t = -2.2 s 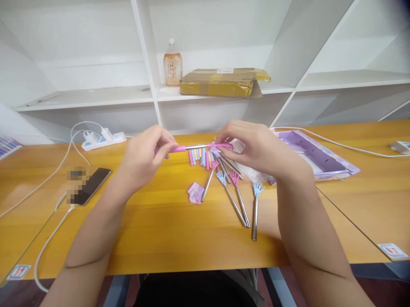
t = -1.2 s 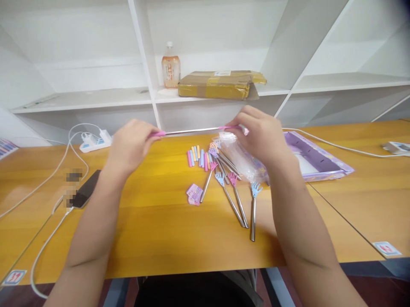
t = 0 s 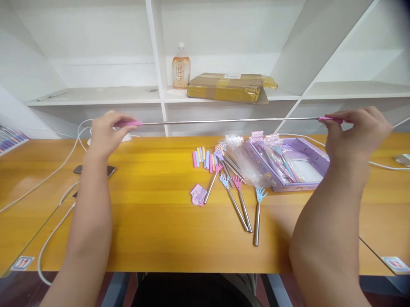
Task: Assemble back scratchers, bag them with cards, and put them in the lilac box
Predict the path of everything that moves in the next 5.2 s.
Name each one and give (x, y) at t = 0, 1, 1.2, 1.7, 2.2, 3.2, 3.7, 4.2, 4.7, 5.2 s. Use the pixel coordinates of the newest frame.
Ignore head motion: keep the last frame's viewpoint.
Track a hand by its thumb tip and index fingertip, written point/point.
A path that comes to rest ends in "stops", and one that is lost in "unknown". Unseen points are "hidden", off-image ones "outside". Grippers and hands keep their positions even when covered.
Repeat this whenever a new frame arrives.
pink telescopic back scratcher with pink grip: (228, 120) (219, 120) (212, 123) (197, 142) (198, 140) (208, 124) (214, 126) (195, 143) stops
left hand: (138, 123)/(136, 121) (134, 121)/(137, 120) (161, 131)/(165, 129) (182, 144)/(181, 144) (184, 142)/(178, 142) (126, 124)/(129, 124) (130, 129)/(135, 130) (183, 147)/(184, 150) (185, 148)/(182, 149) (182, 146)/(180, 147)
right hand: (323, 119)/(329, 122) (307, 121)/(312, 123) (262, 121)/(262, 127) (214, 139)/(217, 144) (216, 138)/(218, 143) (290, 125)/(295, 125) (300, 125)/(301, 126) (210, 143)/(208, 148) (212, 144)/(212, 147) (213, 144)/(216, 147)

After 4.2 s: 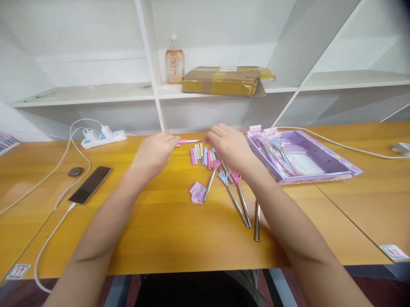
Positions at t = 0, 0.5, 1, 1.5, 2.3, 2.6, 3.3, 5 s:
pink telescopic back scratcher with pink grip: (192, 142) (193, 144) (194, 143) (197, 132) (207, 122) (207, 123) (203, 124) (188, 143)
left hand: (179, 146)/(180, 149) (181, 147)/(179, 148) (178, 145)/(176, 146) (157, 135)/(157, 135) (129, 128)/(126, 130) (129, 127)/(124, 129) (129, 128)/(129, 129) (179, 150)/(174, 152)
right hand: (207, 141)/(205, 146) (208, 142)/(209, 144) (210, 142)/(213, 145) (235, 128)/(236, 133) (282, 118)/(284, 116) (280, 118)/(282, 118) (274, 119)/(271, 122) (238, 156)/(242, 152)

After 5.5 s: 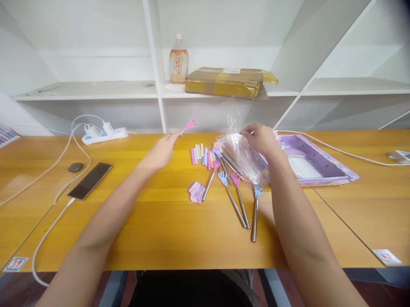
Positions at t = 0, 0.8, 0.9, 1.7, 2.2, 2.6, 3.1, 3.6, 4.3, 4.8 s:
pink telescopic back scratcher with pink grip: (181, 134) (197, 130) (197, 129) (217, 139) (202, 156) (204, 151) (197, 144) (185, 136) (172, 125) (172, 127)
clear plastic bag: (237, 135) (207, 112) (205, 111) (144, 77) (136, 90) (148, 104) (153, 102) (154, 111) (172, 125) (171, 125)
left hand: (173, 144)/(182, 137) (203, 153)/(201, 155) (205, 151)/(202, 156) (171, 120)/(168, 126) (168, 117)/(166, 125) (173, 121)/(170, 129) (184, 127)/(179, 131) (178, 125)/(175, 130) (199, 138)/(195, 142) (193, 135)/(192, 139)
right hand: (242, 133)/(240, 136) (219, 120)/(208, 135) (208, 129)/(202, 139) (213, 153)/(225, 156) (207, 164)/(217, 165) (211, 157)/(220, 162) (207, 159)/(215, 160) (206, 159)/(213, 163) (198, 159)/(212, 147) (203, 153)/(203, 153)

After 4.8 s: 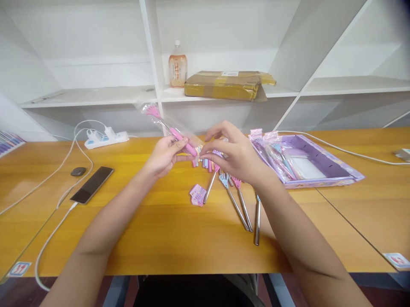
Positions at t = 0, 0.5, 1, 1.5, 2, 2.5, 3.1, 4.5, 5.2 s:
pink telescopic back scratcher with pink grip: (171, 130) (176, 133) (181, 134) (175, 165) (171, 187) (172, 195) (178, 199) (183, 198) (183, 197)
clear plastic bag: (170, 128) (170, 124) (177, 127) (175, 158) (173, 181) (175, 186) (181, 192) (186, 193) (185, 197)
small pink and lilac header card: hidden hidden (199, 194) (199, 194) (199, 194) (199, 190) (198, 148) (203, 154) (200, 158)
left hand: (191, 138)/(191, 142) (206, 161)/(200, 152) (199, 168)/(197, 157) (172, 134)/(170, 139) (177, 138)/(174, 148) (185, 143)/(181, 154) (197, 155)/(198, 155) (200, 164)/(204, 148) (199, 164)/(199, 137)
right hand: (202, 155)/(202, 156) (198, 153)/(201, 144) (193, 165)/(200, 161) (181, 195)/(182, 189) (199, 194)/(193, 185) (202, 187)/(203, 184) (201, 151)/(205, 149) (206, 146)/(207, 150) (205, 140)/(208, 152)

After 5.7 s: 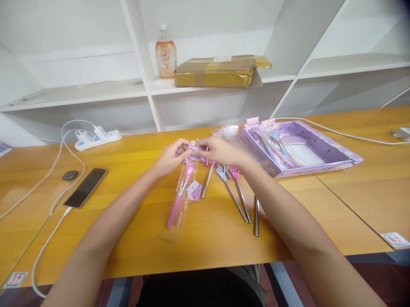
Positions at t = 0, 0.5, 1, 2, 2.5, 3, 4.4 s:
pink telescopic back scratcher with pink grip: (180, 194) (178, 195) (176, 185) (225, 168) (276, 149) stops
clear plastic bag: (181, 193) (181, 192) (177, 181) (225, 163) (274, 145) stops
small pink and lilac header card: (195, 151) (192, 151) (181, 145) (240, 131) (267, 124) stops
pink grip sleeve: (189, 153) (189, 153) (189, 153) (189, 153) (189, 153) (189, 153) (181, 155)
left hand: (193, 153)/(191, 149) (191, 154)/(188, 151) (180, 145)/(174, 143) (168, 149)/(167, 147) (177, 157)/(180, 150) (185, 162)/(189, 158) (177, 160)/(180, 154)
right hand: (190, 153)/(198, 157) (194, 156)/(198, 159) (178, 179)/(183, 173) unknown

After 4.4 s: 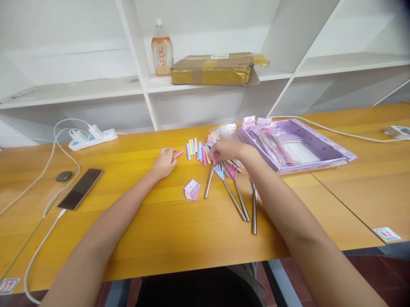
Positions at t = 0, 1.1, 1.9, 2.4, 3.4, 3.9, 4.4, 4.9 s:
pink grip sleeve: (178, 154) (164, 127) (160, 125) (155, 121) (157, 122) (159, 124) stops
pink-clawed metal back scratcher shaft: (211, 176) (220, 107) (215, 109) (206, 109) (201, 112) (196, 116) (193, 119) (196, 122)
left hand: (174, 159)/(178, 153) (161, 129)/(159, 128) (158, 126)/(154, 124) (154, 123)/(146, 120) (156, 123)/(149, 122) (157, 125)/(150, 124) (158, 126)/(151, 124) (160, 127)/(153, 126)
right hand: (218, 161)/(213, 163) (247, 104)/(248, 104) (245, 107)/(247, 105) (242, 112)/(246, 108) (238, 114)/(243, 111) (235, 118)/(239, 114) (229, 121)/(234, 117) (225, 122)/(230, 119)

